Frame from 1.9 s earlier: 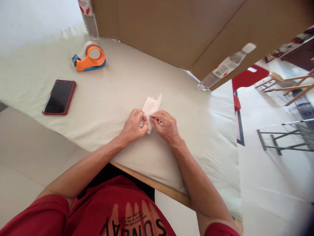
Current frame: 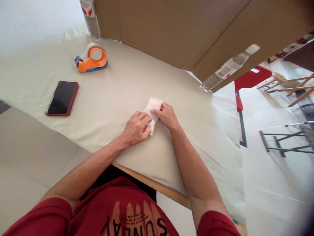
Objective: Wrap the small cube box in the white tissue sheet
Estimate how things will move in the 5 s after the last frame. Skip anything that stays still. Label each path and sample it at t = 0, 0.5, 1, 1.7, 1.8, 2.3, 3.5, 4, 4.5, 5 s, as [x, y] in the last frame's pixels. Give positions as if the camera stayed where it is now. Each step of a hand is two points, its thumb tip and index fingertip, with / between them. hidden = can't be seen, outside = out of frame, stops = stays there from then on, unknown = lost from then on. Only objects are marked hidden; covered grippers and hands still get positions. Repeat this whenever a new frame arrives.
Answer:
white tissue sheet: [153, 111] [153, 113] [148, 124] [148, 123] [148, 122] [148, 121] [147, 128] [147, 129] [146, 128] [146, 125]
left hand: [146, 126]/[152, 123] [146, 125]/[149, 120] [148, 125]/[148, 114] [147, 128]/[149, 121] [147, 127]/[150, 120] [150, 122]/[149, 112] [149, 124]/[150, 122] [149, 124]/[148, 123] [149, 123]/[149, 123] [146, 121]/[147, 120]
right hand: [150, 110]/[153, 108] [150, 112]/[149, 114] [150, 127]/[145, 123] [152, 119]/[148, 121] [153, 119]/[148, 122] [150, 125]/[149, 119] [149, 125]/[150, 123] [150, 124]/[149, 123] [148, 129]/[146, 123] [145, 130]/[145, 123]

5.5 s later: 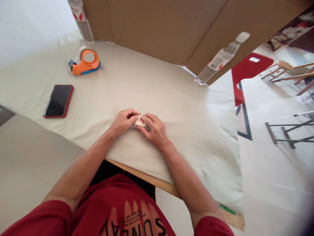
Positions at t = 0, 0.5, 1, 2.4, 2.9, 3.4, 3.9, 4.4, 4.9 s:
white tissue sheet: [140, 122] [139, 122] [140, 121] [140, 120] [141, 120] [144, 115] stops
small cube box: [140, 122] [140, 122] [142, 122] [141, 122] [141, 132] [144, 124] [142, 122] stops
left hand: [138, 117]/[141, 116] [135, 115]/[136, 110] [137, 117]/[138, 114] [135, 113]/[135, 110] [135, 110]/[136, 103] [139, 117]/[142, 110] [136, 113]/[136, 110] [129, 111]/[128, 113] [127, 112]/[129, 108]
right hand: [139, 126]/[138, 119] [148, 121]/[149, 111] [152, 117]/[149, 114] [143, 113]/[142, 112] [147, 94]/[148, 97] [154, 100]/[155, 98] [161, 113]/[160, 111] [162, 114]/[161, 109] [161, 111]/[158, 105]

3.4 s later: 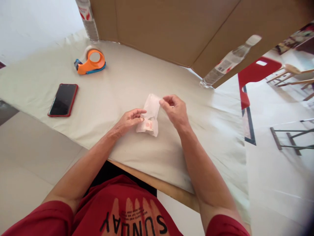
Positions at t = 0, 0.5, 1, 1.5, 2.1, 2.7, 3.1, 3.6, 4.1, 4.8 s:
white tissue sheet: [150, 117] [153, 115] [152, 116] [153, 116] [153, 126] [150, 121] [147, 120] [147, 120] [145, 121] [149, 121]
small cube box: [149, 126] [146, 124] [146, 124] [146, 124] [146, 124] [147, 125] [184, 117] stops
left hand: [144, 119]/[146, 111] [140, 114]/[140, 111] [133, 112]/[132, 114] [132, 113]/[134, 109] [132, 109]/[131, 118] [137, 128]/[139, 115] [140, 128]/[137, 113] [141, 130]/[137, 112] [134, 131]/[134, 113] [141, 135]/[144, 118]
right hand: [159, 101]/[161, 100] [165, 115]/[164, 113] [166, 116]/[165, 111] [166, 113]/[163, 107] [147, 149]/[143, 151] [147, 129]/[146, 117] [182, 119]/[184, 111] [154, 121]/[146, 119] [153, 137]/[150, 122] [154, 135]/[151, 124]

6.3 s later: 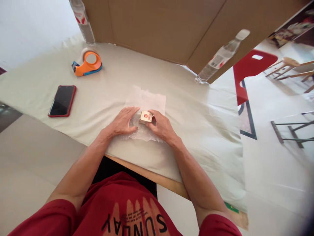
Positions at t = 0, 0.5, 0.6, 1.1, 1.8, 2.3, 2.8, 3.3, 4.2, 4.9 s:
white tissue sheet: [145, 114] [145, 114] [145, 114] [145, 114] [146, 107] stops
small cube box: [146, 118] [144, 118] [144, 118] [143, 119] [145, 118] [144, 120] [143, 120] [141, 123] [139, 120] [139, 121]
left hand: [135, 127]/[139, 108] [135, 128]/[140, 109] [135, 128]/[140, 109] [133, 136]/[136, 123] [140, 116]/[140, 117] [141, 117]/[139, 119] [141, 118]/[138, 119] [132, 117]/[132, 115] [131, 115]/[124, 115] [133, 116]/[129, 116]
right hand: [148, 123]/[146, 112] [145, 124]/[144, 111] [145, 124]/[144, 111] [144, 124]/[143, 111] [150, 119]/[151, 117] [148, 119]/[152, 121] [148, 116]/[146, 117] [143, 123]/[141, 122] [141, 123]/[139, 120] [141, 122]/[138, 119]

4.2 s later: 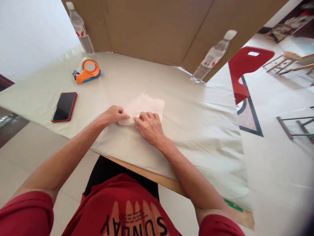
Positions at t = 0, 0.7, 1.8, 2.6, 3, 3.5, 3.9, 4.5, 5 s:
small cube box: [136, 121] [136, 121] [140, 122] [143, 122] stops
left hand: [129, 117]/[122, 117] [130, 117]/[127, 117] [136, 121]/[139, 122] [137, 123]/[141, 121] [137, 123]/[142, 121] [139, 124]/[143, 123] [138, 124]/[144, 116] [140, 120]/[139, 121] [141, 120]/[145, 113]
right hand: [139, 123]/[136, 120] [139, 123]/[136, 120] [146, 122]/[141, 125] [151, 120]/[159, 113] [150, 120]/[157, 107] [145, 115]/[150, 106] [145, 121]/[148, 106] [145, 122]/[142, 106] [145, 110]/[152, 105]

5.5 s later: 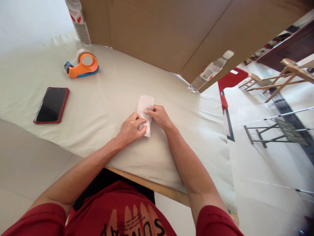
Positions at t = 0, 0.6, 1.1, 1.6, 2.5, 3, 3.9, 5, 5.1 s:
white tissue sheet: [145, 114] [145, 119] [145, 130] [146, 133] [146, 125] stops
left hand: [143, 126]/[146, 122] [142, 124]/[140, 111] [142, 128]/[142, 125] [142, 133]/[144, 126] [146, 130]/[147, 121] [144, 130]/[143, 115] [144, 131]/[146, 116] [145, 133]/[149, 120] [145, 133]/[149, 120]
right hand: [145, 112]/[146, 112] [145, 119]/[144, 122] [147, 132]/[141, 126] [146, 134]/[141, 127] [144, 132]/[144, 123] [154, 126]/[156, 118] [147, 129]/[148, 118] stops

